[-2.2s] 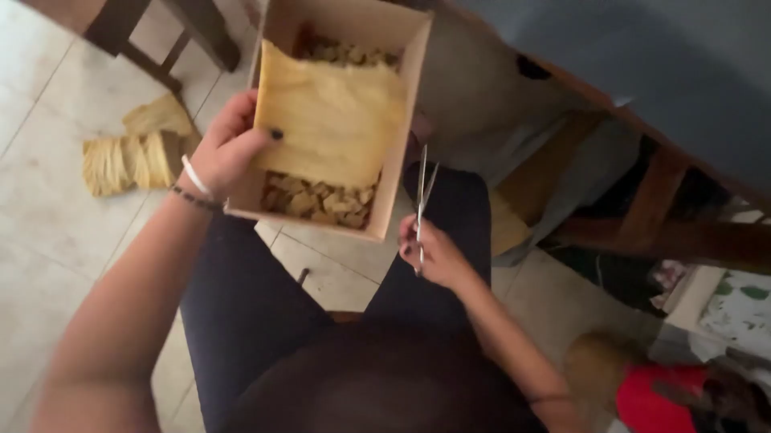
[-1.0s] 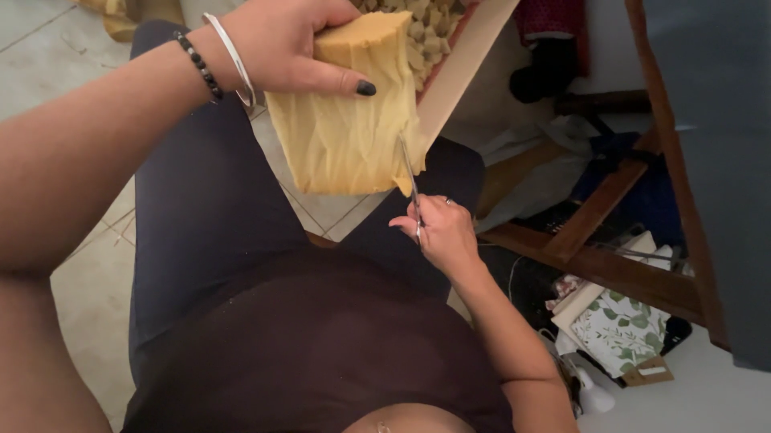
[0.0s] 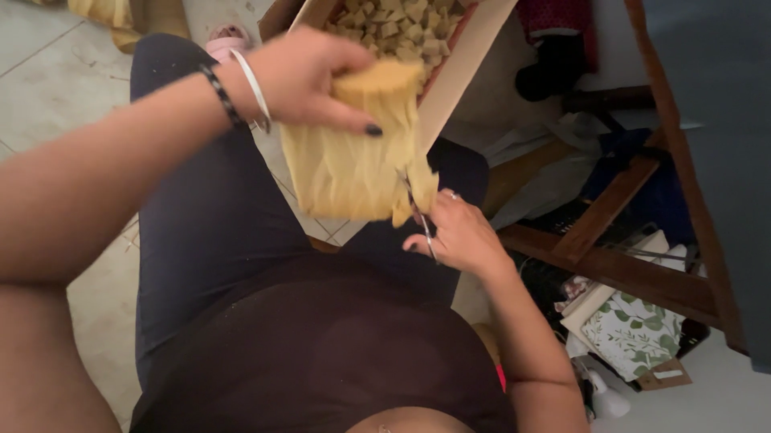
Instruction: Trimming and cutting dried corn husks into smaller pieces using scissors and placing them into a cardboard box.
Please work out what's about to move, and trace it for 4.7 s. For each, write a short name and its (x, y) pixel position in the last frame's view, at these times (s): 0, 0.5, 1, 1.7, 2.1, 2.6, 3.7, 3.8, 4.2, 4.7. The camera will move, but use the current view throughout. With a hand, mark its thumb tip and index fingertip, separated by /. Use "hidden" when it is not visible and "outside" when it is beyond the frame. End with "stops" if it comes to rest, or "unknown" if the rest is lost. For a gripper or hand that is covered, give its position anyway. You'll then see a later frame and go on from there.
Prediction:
metal scissors: (416, 207) (417, 190) (425, 200) (414, 174) (401, 153) (399, 136) (499, 185) (497, 189) (435, 192) (399, 159)
wide yellow wrinkled sheet: (355, 150) (361, 162) (362, 163) (359, 179) (349, 169) (345, 165) (425, 11) stops
narrow yellow strip: hidden hidden hidden hidden hidden hidden (387, 139) (385, 135) (421, 108) (358, 119)
left hand: (376, 131)/(363, 100) (380, 145)/(380, 102) (385, 115)/(382, 102) (397, 134)/(367, 134) (378, 118)/(347, 113) (379, 107)/(359, 115) (392, 115)/(390, 118) (387, 107)/(381, 112) (422, 109)/(418, 101) (367, 123)/(371, 106)
right hand: (402, 246)/(422, 222) (405, 217)/(423, 222) (403, 229)/(420, 214) (396, 217)/(410, 188) (387, 192)/(413, 200) (394, 166)/(408, 191) (491, 214)/(452, 211) (491, 220)/(450, 213) (426, 226)/(409, 223) (384, 192)/(389, 214)

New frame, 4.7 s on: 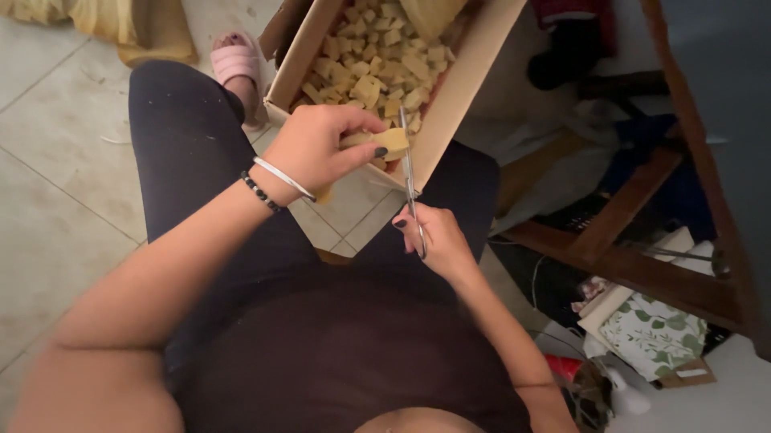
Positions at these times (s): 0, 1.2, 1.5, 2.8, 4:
metal scissors: (408, 178) (403, 179) (397, 188) (405, 193) (389, 182)
narrow yellow strip: (365, 144) (364, 147) (376, 153) (373, 128) (379, 143)
left hand: (374, 148)/(379, 129) (377, 156)/(369, 130) (381, 171)/(374, 136) (364, 139)/(355, 109) (375, 155)/(367, 130)
right hand: (395, 214)/(400, 234) (392, 219)/(397, 233) (383, 228)/(396, 229) (393, 224)/(392, 230) (375, 218)/(382, 224)

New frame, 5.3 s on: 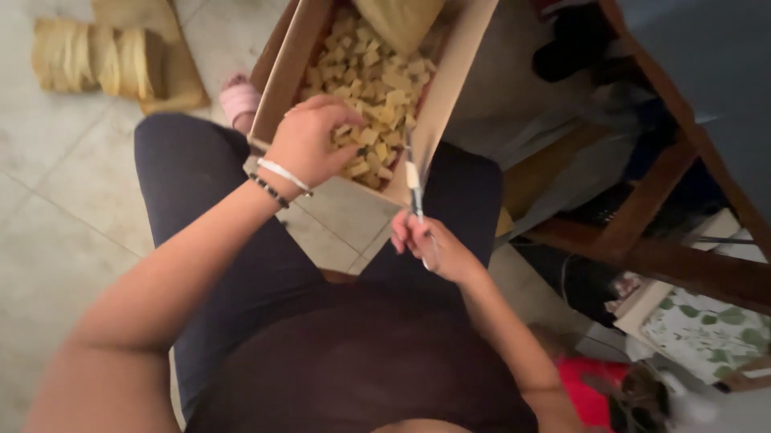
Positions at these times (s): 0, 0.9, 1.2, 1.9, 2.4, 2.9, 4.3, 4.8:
metal scissors: (416, 192) (435, 209) (400, 241) (396, 245) (395, 214) (395, 233) (384, 189) (381, 188)
wide yellow wrinkled sheet: (400, 20) (336, 68) (322, 164) (319, 211) (302, 223) (333, 233) (332, 210) (320, 204)
left hand: (360, 149)/(363, 122) (337, 116)/(333, 86) (317, 203)/(317, 166) (337, 250)/(322, 202) (282, 223)/(218, 104) (355, 194)/(345, 188) (350, 175)/(356, 163) (352, 173)/(354, 168)
right hand: (418, 228)/(400, 240) (413, 257)/(432, 235) (371, 293)/(403, 257) (367, 286)/(394, 261) (382, 256)/(407, 257) (376, 281)/(405, 253) (373, 222)/(396, 224) (376, 230)/(399, 233)

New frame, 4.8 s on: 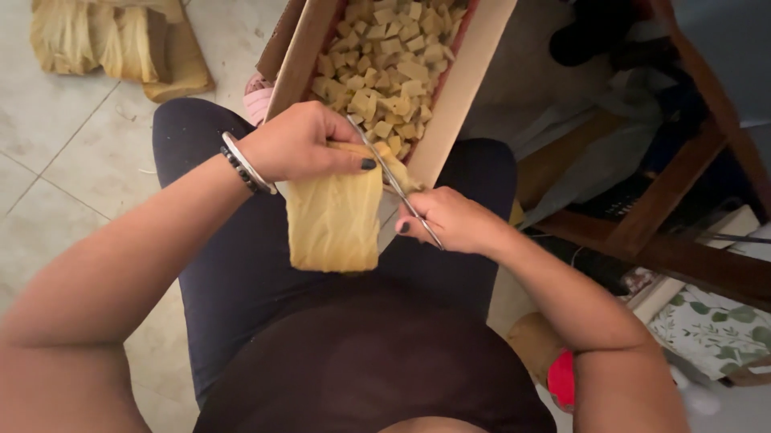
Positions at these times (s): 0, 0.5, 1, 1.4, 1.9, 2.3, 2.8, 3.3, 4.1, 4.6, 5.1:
metal scissors: (395, 183) (412, 177) (525, 207) (508, 227) (423, 216) (402, 203) (398, 206) (396, 216) (408, 204) (403, 213) (405, 213)
wide yellow wrinkled sheet: (335, 204) (339, 195) (438, 18) (427, 25) (412, 33) stops
narrow yellow strip: (400, 172) (380, 117) (386, 123) (392, 155) (395, 186) (348, 179) (356, 180) (369, 177) (365, 183) (338, 164) (350, 164)
left hand: (366, 169)/(368, 163) (353, 162)/(352, 155) (405, 84)/(403, 80) (376, 131)/(379, 139) (408, 188)/(407, 174) (365, 185)/(366, 163) (372, 182)/(376, 165) (372, 175)/(368, 161) (374, 192)/(357, 162) (333, 170)/(325, 148) (333, 173)/(341, 135)
right hand: (390, 227)/(412, 230) (411, 220)/(434, 228) (500, 232)/(484, 242) (489, 252)/(474, 260) (402, 265)/(408, 245) (386, 240)/(399, 259) (379, 249)/(393, 244) (383, 253)/(396, 255) (400, 237)/(410, 253) (398, 247)/(400, 255) (399, 243)/(398, 250)

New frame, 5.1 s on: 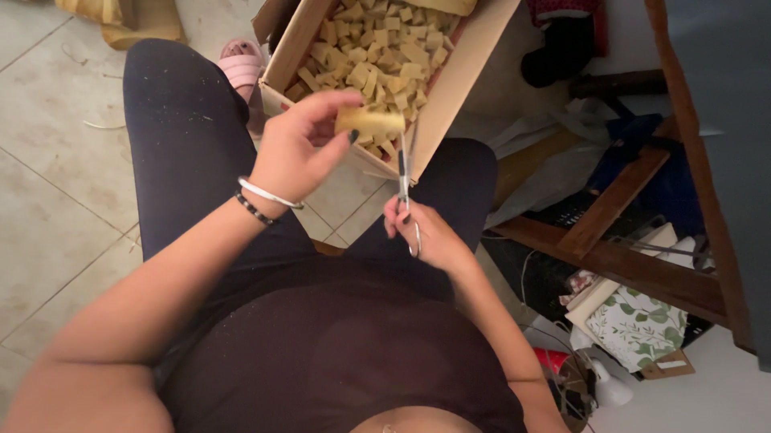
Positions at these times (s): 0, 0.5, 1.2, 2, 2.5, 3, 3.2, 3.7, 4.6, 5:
metal scissors: (404, 186) (400, 183) (389, 172) (407, 169) (494, 171) (473, 193) (430, 199) (409, 213) (446, 210) (526, 165)
wide yellow wrinkled sheet: (443, 6) (443, 6) (443, 6) (443, 6) outside outside (422, 44) (375, 102) (387, 84) (475, 143)
left hand: (346, 132)/(362, 92) (355, 134)/(365, 101) (376, 135)/(366, 119) (357, 114)/(353, 97) outside (429, 67)/(426, 18) (412, 138)/(411, 59) (384, 193)/(382, 121) (376, 150)/(357, 117) (431, 208)/(412, 186)
right hand: (399, 213)/(390, 225) (388, 212)/(386, 220) (375, 204)/(385, 220) (402, 210)/(403, 219) (491, 191)/(456, 206) (455, 229)/(446, 215) (406, 253)/(421, 230) (374, 263)/(409, 238) (425, 262)/(431, 248) (440, 182)/(457, 173)

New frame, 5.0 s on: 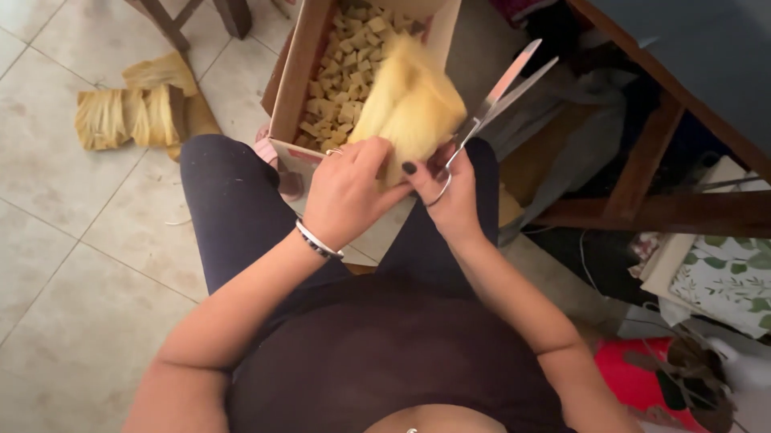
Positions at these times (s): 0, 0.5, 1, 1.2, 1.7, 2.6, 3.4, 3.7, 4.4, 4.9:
metal scissors: (477, 120) (449, 126) (496, 123) (484, 135) (468, 181) (426, 200) (424, 206) (426, 210) (402, 175) (491, 154)
wide yellow wrinkled sheet: (407, 108) (408, 147) (419, 150) (416, 170) (380, 166) (332, 200) (335, 211) (336, 210) (323, 191) (385, 50)
narrow yellow strip: hidden hidden hidden hidden hidden hidden hidden hidden (398, 149) (377, 142)
left hand: (409, 183)/(383, 166) (391, 198)/(379, 135) (389, 190)/(379, 142) (391, 192)/(391, 146) (380, 185)/(386, 154) (375, 187)/(359, 175) (382, 201)/(380, 186) (386, 202)/(382, 190) (378, 181)/(366, 173) (370, 107)/(382, 84)
right hand: (408, 158)/(424, 148) (403, 152)/(409, 152) (480, 142)/(471, 137) (457, 184)/(452, 167) (441, 239)/(451, 195) (415, 234)/(453, 219) (409, 235)/(438, 224) (408, 244)/(439, 225) (403, 208)/(429, 224) (514, 171)/(472, 195)

